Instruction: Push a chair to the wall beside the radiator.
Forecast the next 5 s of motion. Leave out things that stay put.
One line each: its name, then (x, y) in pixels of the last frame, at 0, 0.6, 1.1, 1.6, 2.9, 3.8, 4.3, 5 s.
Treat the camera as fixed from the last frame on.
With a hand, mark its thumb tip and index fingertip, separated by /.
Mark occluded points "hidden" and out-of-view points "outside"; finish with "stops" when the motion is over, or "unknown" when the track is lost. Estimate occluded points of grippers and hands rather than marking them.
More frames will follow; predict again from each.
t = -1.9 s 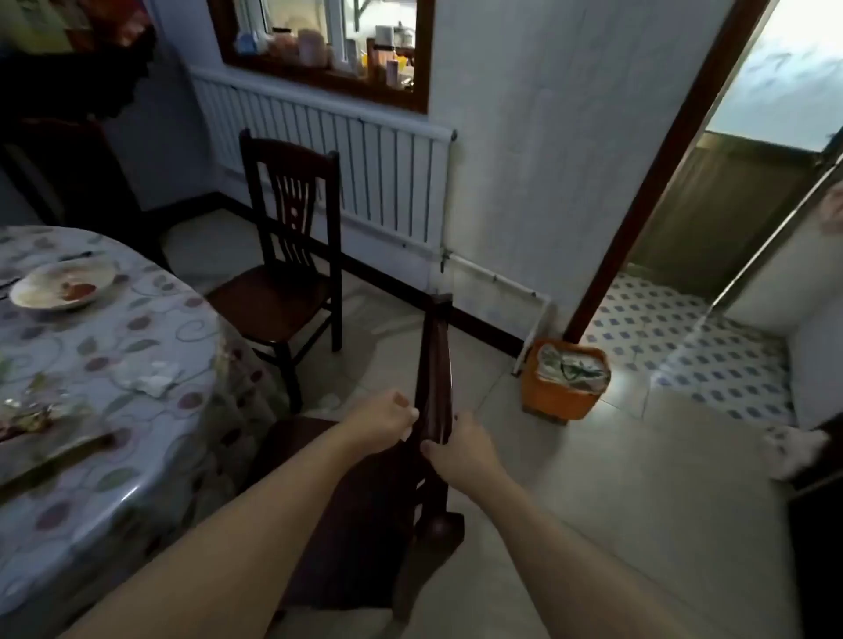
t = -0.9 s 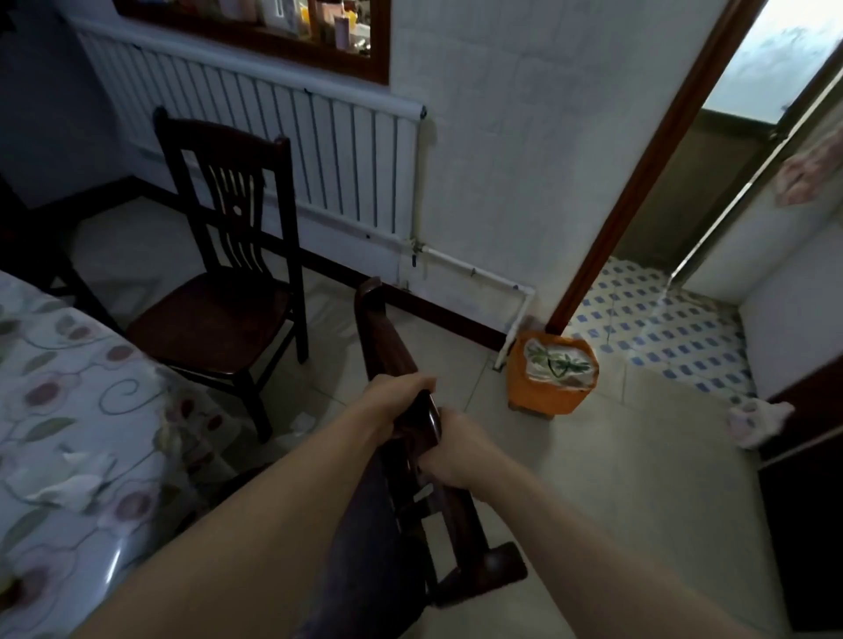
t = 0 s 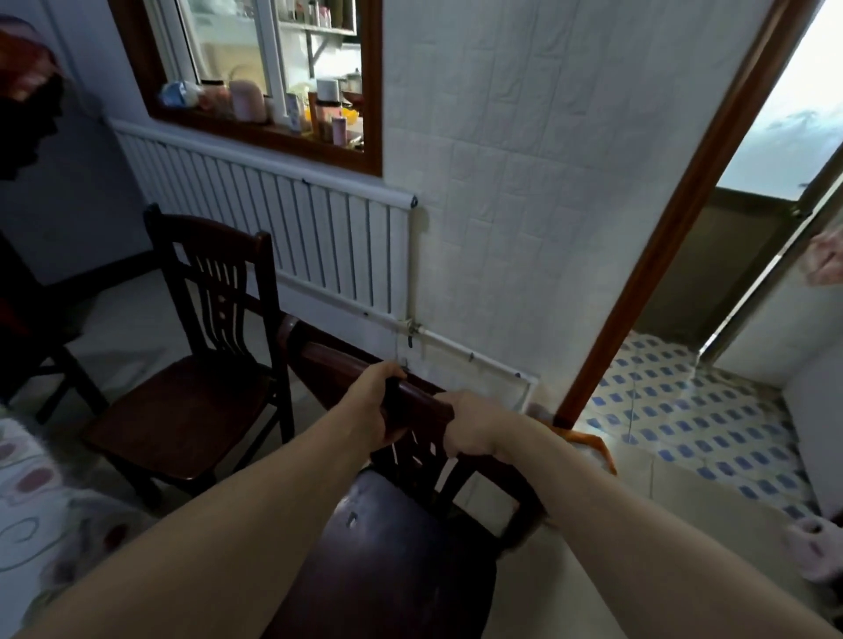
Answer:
dark wooden dining chair: (415, 501) (456, 385) (474, 354) (481, 342) (489, 312) stops
dark wooden dining chair: (211, 369) (211, 369) (211, 369) (211, 369) (211, 369) (211, 369) (234, 353) (261, 338)
left hand: (412, 376)/(408, 390) (464, 271)/(463, 283) (484, 244)/(478, 259) (496, 236)/(492, 248) (380, 241)/(383, 241) (216, 235)/(216, 244) (212, 217)/(211, 242) (237, 216)/(239, 231)
right hand: (448, 451)/(423, 427) (493, 312)/(477, 303) (507, 274)/(495, 273) (511, 253)/(505, 256) (405, 258)/(408, 245) (243, 236)/(248, 221) (228, 242)/(233, 234) (246, 238)/(247, 231)

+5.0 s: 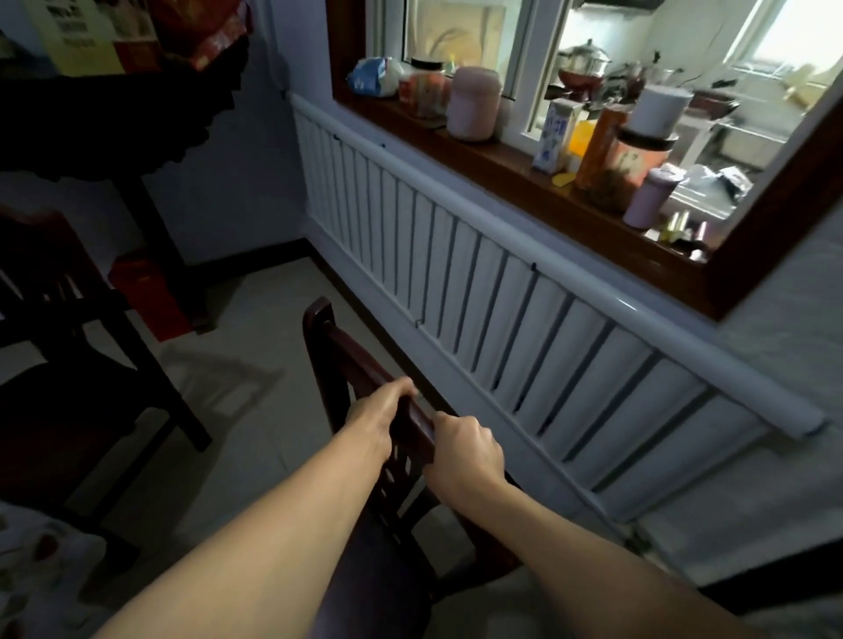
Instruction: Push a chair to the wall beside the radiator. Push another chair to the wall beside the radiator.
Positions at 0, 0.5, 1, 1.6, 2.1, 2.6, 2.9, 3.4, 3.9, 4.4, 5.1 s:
dark wooden dining chair: (393, 514) (513, 503) (547, 479) (558, 474) (542, 466) (528, 470) (528, 470) (528, 470) (528, 470) hidden hidden
left hand: (422, 393)/(414, 403) (586, 381)/(569, 393) (631, 348)/(604, 361) (652, 343)/(613, 356) (630, 343)/(603, 355) (563, 374)/(535, 383) (494, 385)/(475, 390) (307, 453)/(303, 457) (44, 485)/(58, 478) outside outside
right hand: (429, 461)/(433, 434) (593, 441)/(590, 419) (640, 399)/(639, 380) (669, 394)/(669, 368) (635, 405)/(658, 364) (581, 412)/(594, 360) (534, 424)/(536, 378) (378, 468)/(376, 414) (163, 484)/(166, 414) (31, 359)/(44, 306) outside

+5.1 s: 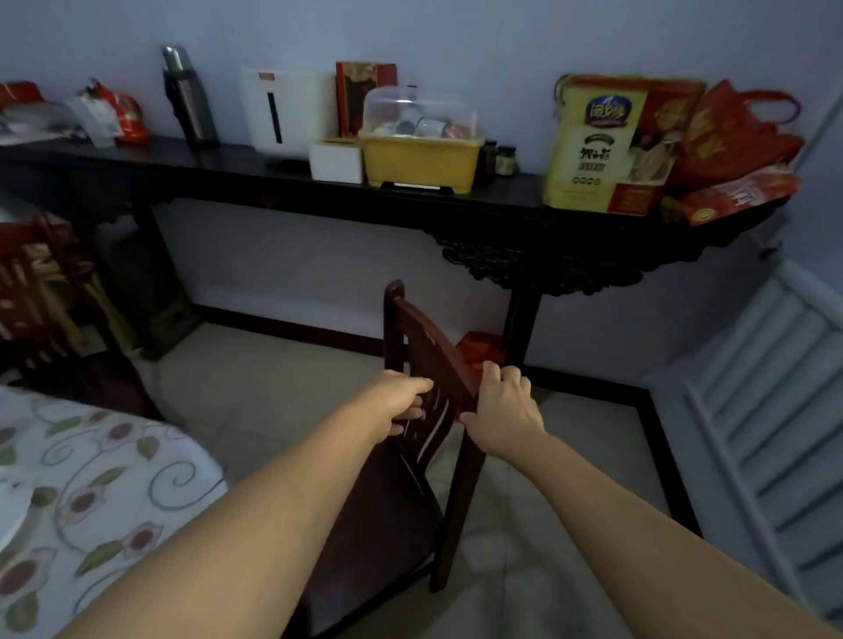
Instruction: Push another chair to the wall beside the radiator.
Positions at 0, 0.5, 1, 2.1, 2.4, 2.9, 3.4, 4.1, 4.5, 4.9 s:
dark wooden dining chair: (402, 461) (413, 451) (425, 462) (700, 567) outside outside outside outside stops
left hand: (429, 381)/(420, 383) (442, 328)/(427, 347) (451, 349)/(442, 356) (837, 471)/(818, 464) outside outside outside outside (710, 403)/(686, 405) (497, 324)/(489, 329)
right hand: (461, 410)/(485, 369) (441, 373)/(458, 345) (450, 378)/(454, 372) (827, 518)/(813, 506) outside outside outside outside (746, 449)/(749, 423) (537, 357)/(538, 333)

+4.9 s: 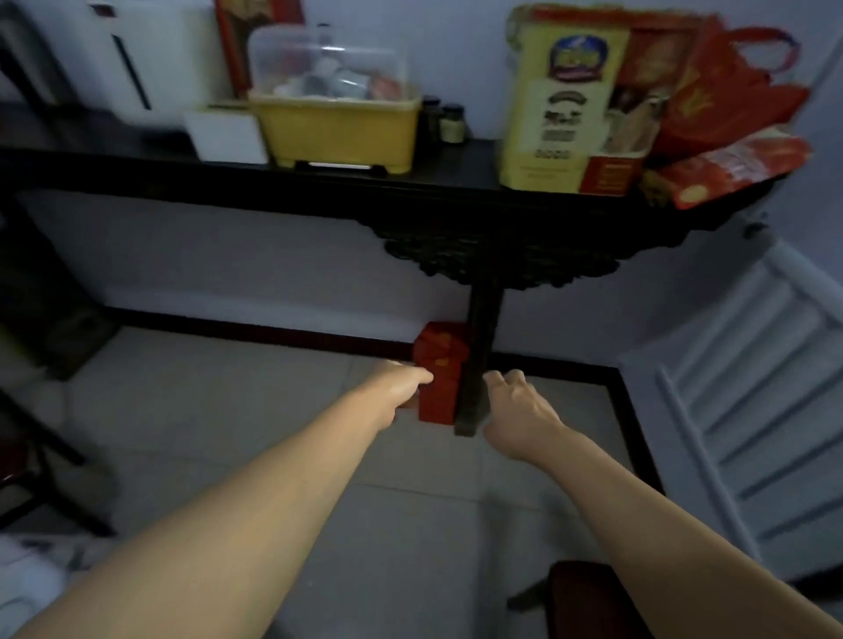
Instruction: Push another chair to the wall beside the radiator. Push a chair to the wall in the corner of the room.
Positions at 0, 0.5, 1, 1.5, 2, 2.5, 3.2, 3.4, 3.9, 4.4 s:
dark wooden dining chair: (26, 468) (26, 468) (26, 468) (26, 468) (26, 468) (26, 468) outside outside outside outside
left hand: (434, 376)/(425, 377) (195, 341)/(194, 349) (59, 329)/(61, 329) outside outside outside outside outside outside outside
right hand: (489, 420)/(489, 380) (258, 351)/(264, 320) (141, 297)/(140, 279) outside outside outside outside outside outside outside

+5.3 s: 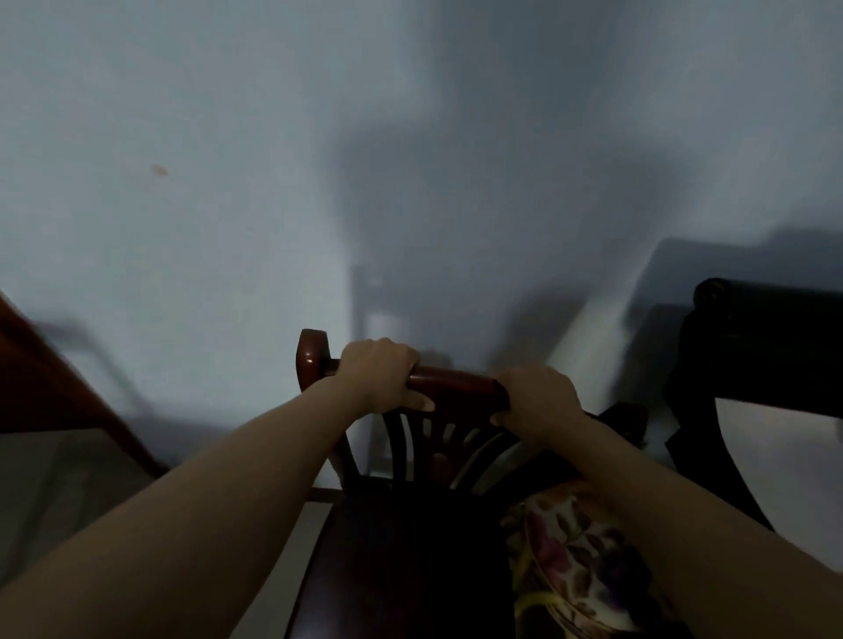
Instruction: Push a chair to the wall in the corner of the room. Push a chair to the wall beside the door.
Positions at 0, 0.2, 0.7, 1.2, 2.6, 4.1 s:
dark wooden dining chair: (428, 494) (431, 496) (416, 527) (412, 568) (416, 474) (378, 437)
left hand: (433, 403)/(405, 378) (437, 403)/(421, 377) (389, 447)/(380, 421) (374, 480)/(369, 453) (395, 348)/(403, 322) outside
right hand: (486, 410)/(488, 388) (500, 419)/(498, 397) (479, 459)/(465, 436) (470, 487)/(453, 464) (460, 362)/(457, 342) outside

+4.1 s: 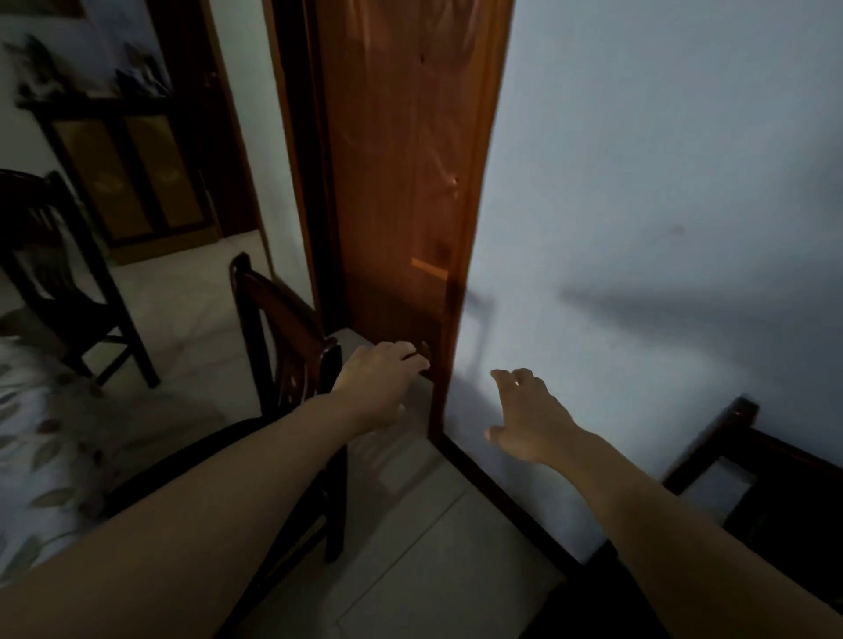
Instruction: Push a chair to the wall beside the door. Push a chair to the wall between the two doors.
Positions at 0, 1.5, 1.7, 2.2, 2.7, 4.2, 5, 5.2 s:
dark wooden dining chair with sticker on seat: (283, 428) (261, 388) (268, 401) (376, 434) (473, 420) (495, 403) (479, 401) (479, 401)
left hand: (407, 397)/(431, 351) (281, 298)/(292, 303) (298, 308)/(307, 316) (410, 333)/(420, 337) (501, 320)/(511, 319) (505, 310)/(520, 289) (335, 324)/(329, 299) (262, 326)/(251, 298)
right hand: (484, 428)/(494, 369) (286, 332)/(298, 317) (292, 346)/(309, 329) (413, 373)/(431, 354) (525, 357)/(535, 337) (544, 340)/(562, 316) (391, 334)/(399, 299) (322, 329)/(329, 296)

